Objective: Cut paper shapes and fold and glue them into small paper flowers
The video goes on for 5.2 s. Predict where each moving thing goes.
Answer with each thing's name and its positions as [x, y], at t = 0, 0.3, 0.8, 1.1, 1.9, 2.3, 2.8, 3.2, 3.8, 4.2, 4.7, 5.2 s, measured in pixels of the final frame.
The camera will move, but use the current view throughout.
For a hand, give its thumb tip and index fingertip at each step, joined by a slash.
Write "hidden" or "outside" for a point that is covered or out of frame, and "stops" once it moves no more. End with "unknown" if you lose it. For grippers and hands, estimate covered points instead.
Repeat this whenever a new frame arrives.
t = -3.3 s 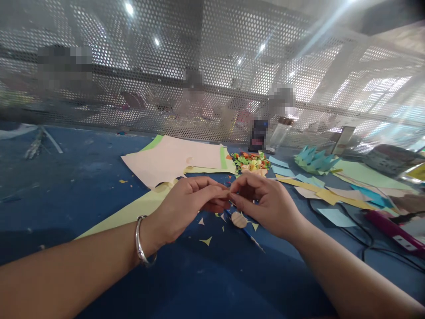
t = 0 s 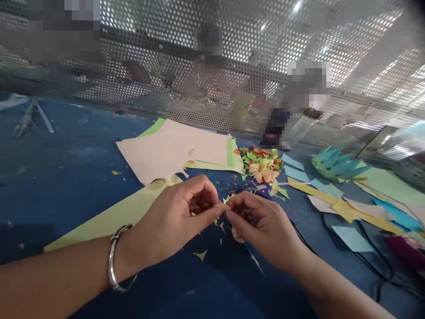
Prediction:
folded peach paper petal: [224, 207] [223, 207] [227, 204] [224, 203] [218, 207] [220, 207] [222, 210] [219, 211] [219, 211] [222, 219] [219, 214] [228, 214]
left hand: [226, 209]/[219, 209] [225, 209]/[222, 209] [225, 204]/[217, 193] [229, 209]/[220, 195] [226, 213]/[215, 205] [223, 210]/[215, 210] [222, 210]/[214, 207] [223, 214]/[215, 205] [225, 217]/[220, 202] [221, 227]/[220, 206] [225, 218]/[217, 199] [220, 217]/[219, 198]
right hand: [226, 214]/[227, 217] [225, 213]/[227, 217] [225, 208]/[226, 211] [228, 208]/[229, 206] [225, 215]/[218, 208] [228, 215]/[222, 209] [228, 215]/[222, 208] [223, 216]/[218, 210] [220, 218]/[220, 206] [228, 228]/[221, 213] [229, 222]/[228, 220] [240, 219]/[239, 222]

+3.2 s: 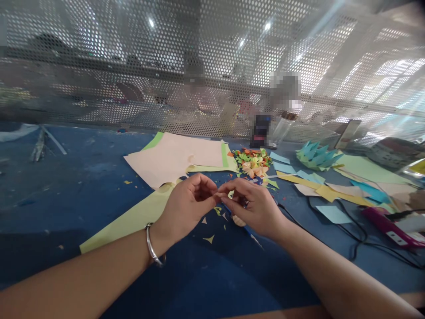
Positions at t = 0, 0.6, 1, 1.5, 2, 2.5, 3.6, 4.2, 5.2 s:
folded peach paper petal: [219, 195] [219, 195] [222, 201] [220, 198] [226, 198] [216, 195] [225, 202] stops
left hand: [222, 196]/[216, 191] [224, 198]/[219, 189] [222, 208]/[220, 192] [224, 200]/[217, 186] [221, 199]/[218, 186] [223, 196]/[220, 197] [225, 201]/[229, 200] [233, 210]/[233, 200] [234, 208]/[233, 188]
right hand: [223, 198]/[218, 195] [221, 199]/[220, 192] [228, 208]/[221, 196] [228, 202]/[227, 201] [236, 201]/[236, 203] [236, 213]/[241, 216] [230, 206]/[230, 209] [230, 204]/[231, 206] [231, 204]/[229, 199]

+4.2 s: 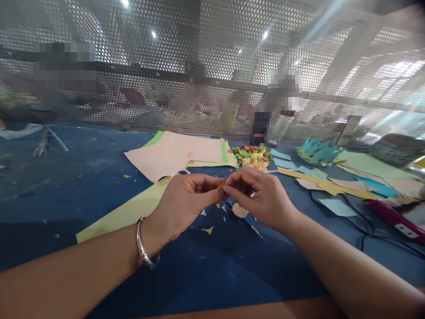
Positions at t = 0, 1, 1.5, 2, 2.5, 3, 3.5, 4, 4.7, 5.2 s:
folded peach paper petal: [222, 187] [223, 186] [222, 188] [223, 187] [220, 188] [223, 188] [226, 184] [229, 177] [233, 196] [228, 188]
flat peach paper circle: [240, 210] [240, 210] [240, 210] [240, 210] [240, 210] [240, 210] [240, 210] [240, 210] [241, 209] [226, 210]
left hand: [230, 192]/[230, 184] [230, 190]/[230, 173] [230, 190]/[226, 174] [230, 194]/[232, 191] [228, 190]/[227, 196] [229, 191]/[230, 198] [229, 187]/[227, 197] [209, 180]/[214, 179] [202, 193]/[204, 194] [201, 190]/[210, 187]
right hand: [227, 189]/[228, 192] [227, 188]/[226, 184] [228, 189]/[227, 189] [228, 186]/[229, 189] [226, 186]/[228, 191] [226, 187]/[230, 191] [228, 185]/[233, 188] [231, 178]/[239, 185] [237, 194]/[242, 200] [232, 189]/[235, 194]

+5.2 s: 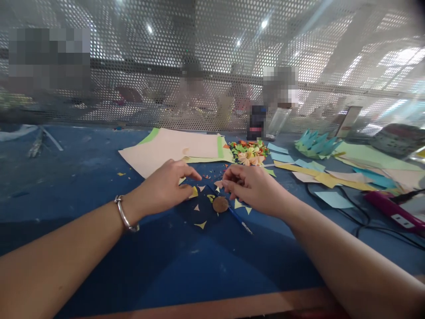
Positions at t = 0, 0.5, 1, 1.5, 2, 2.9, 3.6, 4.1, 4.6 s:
folded peach paper petal: [219, 183] [213, 184] [212, 184] hidden hidden hidden hidden [209, 182] [208, 183]
yellow paper circle: [193, 192] [205, 182] [208, 186] [208, 184] [208, 181] stops
left hand: [193, 186]/[203, 183] [209, 185]/[209, 188] [209, 184]/[213, 183] [210, 183]/[211, 181] [211, 183]/[213, 178] [210, 176]/[206, 174] [212, 180]/[206, 179] [210, 173]/[208, 177] [211, 174]/[210, 178]
right hand: [224, 184]/[227, 189] [219, 185]/[221, 189] [217, 186]/[219, 189] [214, 187]/[212, 189] [216, 183]/[212, 188] [214, 179]/[214, 178] [213, 180]/[215, 182] stops

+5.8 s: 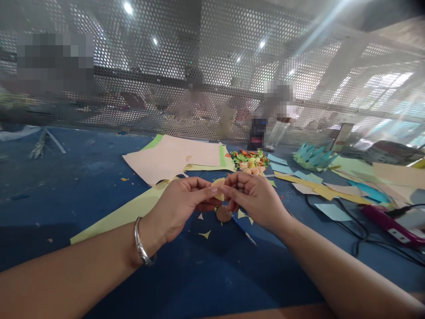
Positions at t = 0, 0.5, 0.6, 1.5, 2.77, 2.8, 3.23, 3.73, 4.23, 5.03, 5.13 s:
folded peach paper petal: [216, 192] [218, 191] [218, 191] [214, 185] hidden hidden hidden [216, 189] [202, 180] [200, 176] [200, 176]
yellow paper circle: [218, 188] [220, 187] [220, 187] [214, 188] [213, 184] [213, 185] [222, 187] [219, 183] [203, 174] stops
left hand: [223, 188]/[217, 193] [222, 184]/[222, 190] [222, 183]/[222, 190] [221, 185]/[215, 192] [217, 185]/[217, 180] [217, 186]/[218, 181] [223, 189]/[226, 184] [219, 185]/[218, 186] [206, 176]/[204, 174] stops
right hand: [219, 187]/[223, 192] [221, 186]/[225, 191] [221, 186]/[225, 190] [222, 190]/[220, 191] [224, 191]/[218, 191] [224, 190]/[219, 191] [231, 185]/[229, 190] [222, 187]/[225, 182] [252, 185]/[259, 184] [251, 189]/[263, 189] [250, 188]/[266, 193]

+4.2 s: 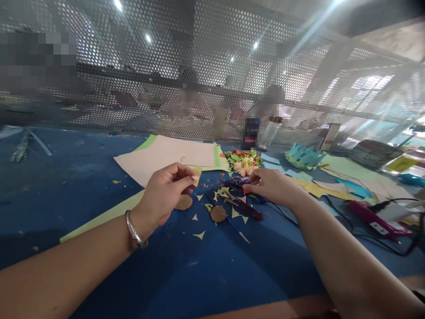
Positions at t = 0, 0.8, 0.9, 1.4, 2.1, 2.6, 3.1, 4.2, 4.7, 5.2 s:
blue hot glue gun: [238, 183] [242, 183] [243, 182] [240, 167] [233, 165] [233, 165] [232, 165] [233, 164] [234, 165] [235, 182]
right hand: [245, 186]/[252, 184] [245, 189]/[256, 189] [244, 188]/[259, 193] [243, 174]/[250, 176] [237, 176]/[242, 170] [236, 175]/[242, 169] [237, 175]/[242, 169] [238, 174]/[243, 169] [240, 173]/[246, 172] [239, 184]/[250, 192]

